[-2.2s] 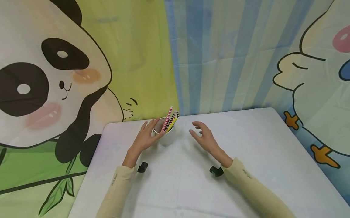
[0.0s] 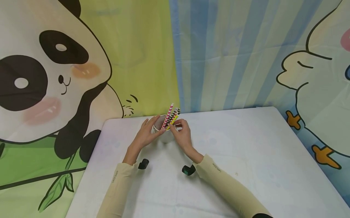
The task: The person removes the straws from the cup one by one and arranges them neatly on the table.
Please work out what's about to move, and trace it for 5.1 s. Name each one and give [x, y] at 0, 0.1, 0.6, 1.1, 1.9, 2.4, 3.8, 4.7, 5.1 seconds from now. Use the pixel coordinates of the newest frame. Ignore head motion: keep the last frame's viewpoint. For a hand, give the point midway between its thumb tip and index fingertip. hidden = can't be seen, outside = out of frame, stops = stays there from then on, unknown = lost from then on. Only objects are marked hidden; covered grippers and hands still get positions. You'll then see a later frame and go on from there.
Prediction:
yellow straw: [172, 124] [172, 123] [172, 124] [173, 121] [175, 118] [178, 115] [193, 107] [193, 109] [195, 113]
right hand: [170, 125] [171, 125] [170, 124] [171, 122] [177, 114] [179, 111] [192, 104] [190, 109] [192, 113]

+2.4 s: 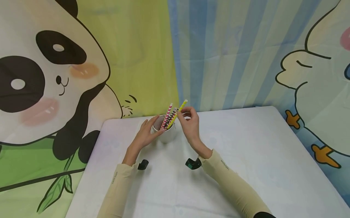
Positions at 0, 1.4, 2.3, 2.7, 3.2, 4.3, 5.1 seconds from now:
yellow straw: [177, 115] [192, 107] [193, 109] [195, 113] [199, 117] [201, 125] [201, 125]
right hand: [178, 111] [191, 104] [189, 110] [191, 113] [190, 117] [191, 126] [192, 127]

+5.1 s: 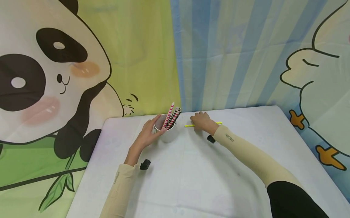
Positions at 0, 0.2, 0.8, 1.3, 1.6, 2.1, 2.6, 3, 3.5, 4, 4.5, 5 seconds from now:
right hand: [194, 126] [194, 126] [189, 123] [180, 124] [176, 123] [173, 120] [170, 114] [170, 115] [171, 114] [171, 114] [173, 114] [173, 112]

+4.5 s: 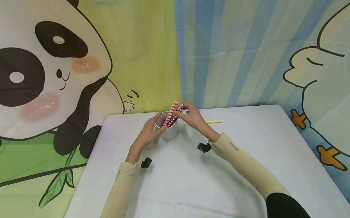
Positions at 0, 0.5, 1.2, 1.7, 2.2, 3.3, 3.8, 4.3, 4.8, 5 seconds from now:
lavender straw: [175, 117] [176, 115] [179, 114] [180, 111] [182, 107] [199, 92] [204, 107] [210, 119] [210, 128] [210, 129]
right hand: [174, 112] [174, 109] [178, 111] [182, 108] [185, 102] [194, 91] [194, 103] [191, 118] [192, 128] [192, 128]

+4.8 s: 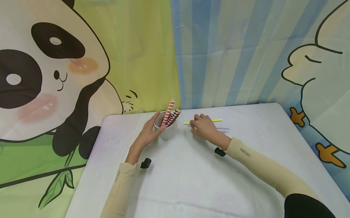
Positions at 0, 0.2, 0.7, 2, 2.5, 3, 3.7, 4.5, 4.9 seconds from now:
right hand: [190, 127] [191, 128] [189, 129] [189, 129] [183, 121] [177, 110] [173, 107] [169, 109] [169, 110]

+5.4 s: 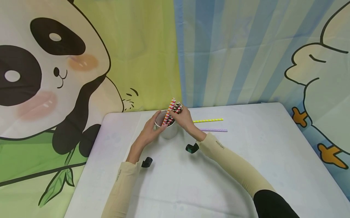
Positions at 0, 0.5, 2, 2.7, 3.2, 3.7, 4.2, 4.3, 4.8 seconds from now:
pink and white striped straw: [169, 112] [170, 111] [178, 101] [191, 96] [197, 102] [198, 108] [200, 116] [200, 117] [203, 127]
right hand: [170, 110] [171, 109] [179, 96] [190, 91] [194, 98] [193, 106] [194, 115] [194, 117] [194, 127]

